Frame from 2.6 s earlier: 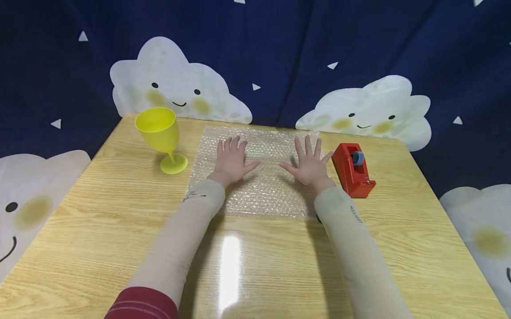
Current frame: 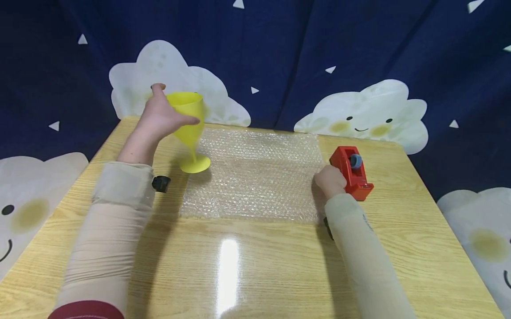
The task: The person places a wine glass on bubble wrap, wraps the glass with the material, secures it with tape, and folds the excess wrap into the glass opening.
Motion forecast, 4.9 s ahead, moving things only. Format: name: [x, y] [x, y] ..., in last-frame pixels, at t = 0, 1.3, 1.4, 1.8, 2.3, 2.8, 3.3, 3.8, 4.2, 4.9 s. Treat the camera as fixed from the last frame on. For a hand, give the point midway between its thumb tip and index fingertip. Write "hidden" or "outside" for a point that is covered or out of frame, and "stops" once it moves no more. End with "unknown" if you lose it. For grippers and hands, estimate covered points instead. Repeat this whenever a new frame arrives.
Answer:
yellow plastic wine glass: [188, 131] [277, 161] [281, 162] [289, 170] [293, 174] [290, 175] stops
left hand: [183, 100] [279, 140] [284, 143] [292, 152] [293, 156] [286, 157] stops
right hand: [323, 181] [317, 181] [318, 180] [318, 180] [316, 180] [318, 181] [316, 179] [320, 175] [315, 172] [309, 163]

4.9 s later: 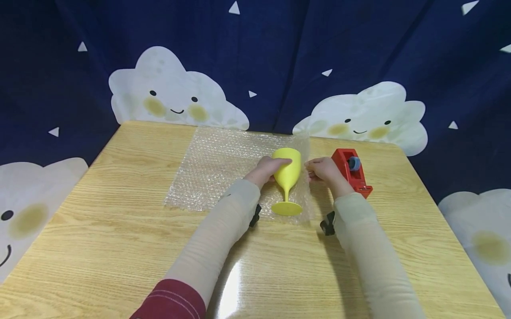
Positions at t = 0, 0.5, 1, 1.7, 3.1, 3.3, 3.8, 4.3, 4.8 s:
yellow plastic wine glass: [287, 178] [285, 178] [286, 178] [285, 179] [279, 177] [279, 177] stops
left hand: [286, 162] [280, 160] [288, 160] [287, 165] [278, 167] [276, 168] [279, 161] [273, 161] [273, 161]
right hand: [307, 166] [304, 165] [302, 164] [299, 164] [291, 167] stops

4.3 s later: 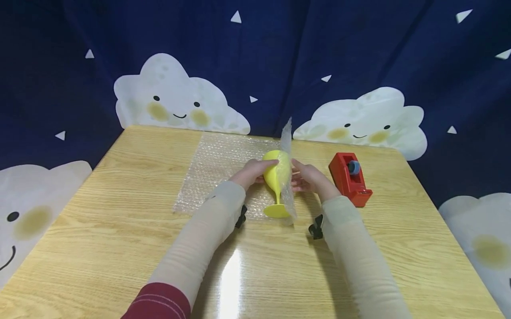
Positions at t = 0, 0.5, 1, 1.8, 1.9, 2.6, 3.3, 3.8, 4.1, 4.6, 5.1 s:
clear bubble wrap sheet: [239, 171] [237, 171] [238, 170] [242, 169] [242, 169] [246, 170] [247, 171] [248, 171] [250, 171] stops
right hand: [293, 166] [292, 168] [285, 169] [282, 170] [282, 170] [287, 168] [283, 170] stops

